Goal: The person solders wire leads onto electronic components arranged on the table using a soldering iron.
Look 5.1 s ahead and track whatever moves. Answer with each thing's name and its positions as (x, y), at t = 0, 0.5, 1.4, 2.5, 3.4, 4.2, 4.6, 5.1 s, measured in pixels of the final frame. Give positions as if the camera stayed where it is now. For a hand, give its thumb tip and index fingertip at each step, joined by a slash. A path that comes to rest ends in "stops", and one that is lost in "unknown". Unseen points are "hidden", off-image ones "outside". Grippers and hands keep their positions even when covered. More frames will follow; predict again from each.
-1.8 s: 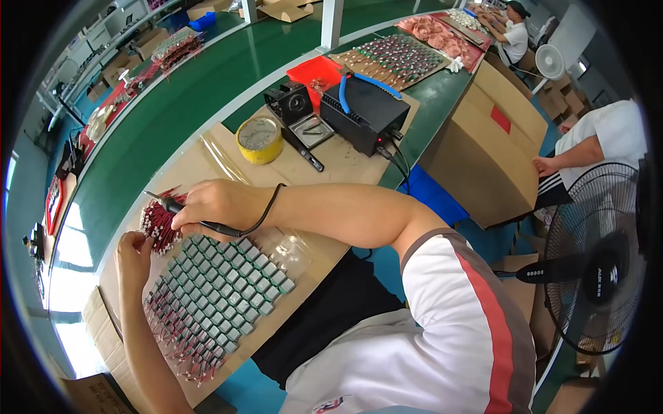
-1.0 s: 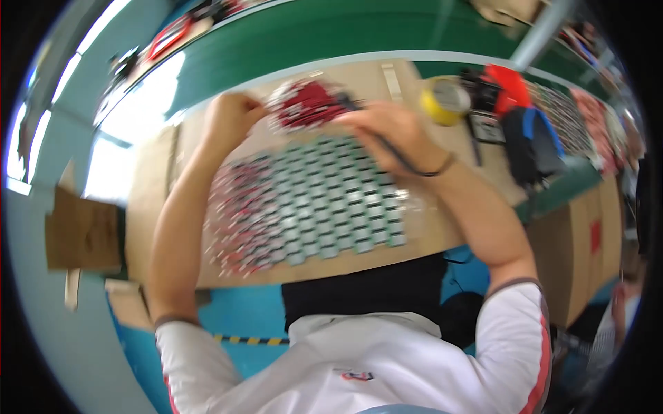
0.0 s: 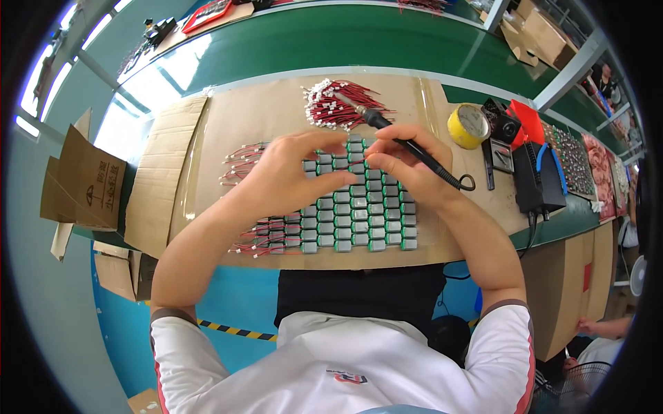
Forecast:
black soldering iron: (396, 135) (396, 133) (394, 137) (383, 144) stops
red and black wire lead with white connector: (350, 152) (356, 161) (344, 150) (300, 137) stops
left hand: (345, 174)/(345, 139) (355, 168)/(361, 162) (339, 154)/(340, 148) (312, 137)/(303, 135) stops
right hand: (373, 160)/(376, 134) (371, 163)/(377, 134) (375, 158)/(376, 132) (381, 150)/(372, 132) stops

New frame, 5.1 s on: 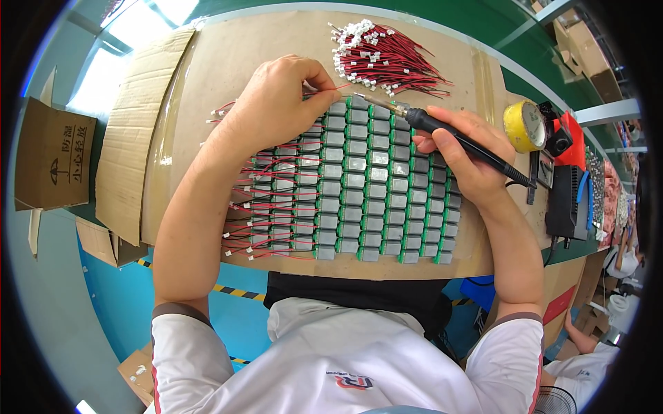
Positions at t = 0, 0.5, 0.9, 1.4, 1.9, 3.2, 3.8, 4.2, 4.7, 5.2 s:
black soldering iron: (441, 128) (454, 132) (448, 128) (446, 128) (438, 134) (435, 136) (469, 99) (431, 59) (459, 49) (428, 92)
red and black wire lead with white connector: hidden hidden hidden hidden hidden hidden hidden hidden (410, 47) (372, 91)
left hand: (335, 95)/(324, 89) (345, 100)/(335, 93) (333, 90)/(330, 78) (332, 94)/(330, 85) (331, 99)/(323, 95) (329, 99)/(322, 94) (331, 101)/(323, 98) (332, 101)/(325, 99) (336, 99)/(329, 97) (330, 100)/(337, 77)
right hand: (437, 133)/(427, 108) (448, 134)/(440, 111) (444, 131)/(437, 107) (441, 134)/(435, 109) (432, 142)/(427, 115) (425, 145)/(425, 117) (463, 109)/(460, 76) (414, 64)/(407, 46) (433, 58)/(431, 37) (408, 116)/(399, 86)

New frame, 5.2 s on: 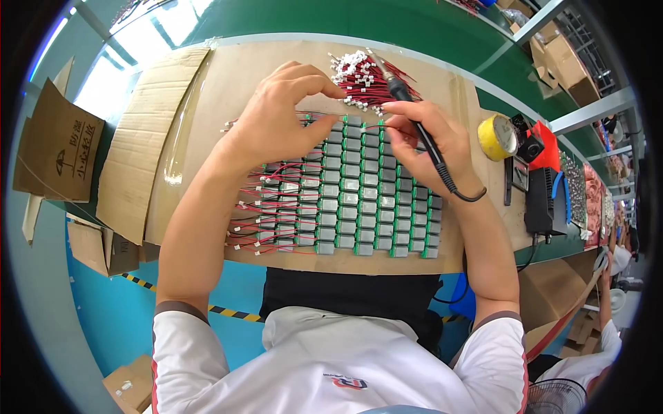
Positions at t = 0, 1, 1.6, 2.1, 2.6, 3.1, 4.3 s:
black soldering iron: (410, 110) (407, 118) (433, 119) (424, 145) stops
red and black wire lead with white connector: (365, 110) (355, 138) (312, 117) stops
left hand: (330, 118)/(336, 98) (352, 146)/(355, 137) (329, 123)/(324, 120) stops
right hand: (394, 130)/(386, 104) (374, 143)/(386, 108) (420, 138)/(417, 98) (417, 149)/(410, 128) (412, 155)/(406, 134) (411, 156)/(406, 134) (418, 154)/(412, 131)

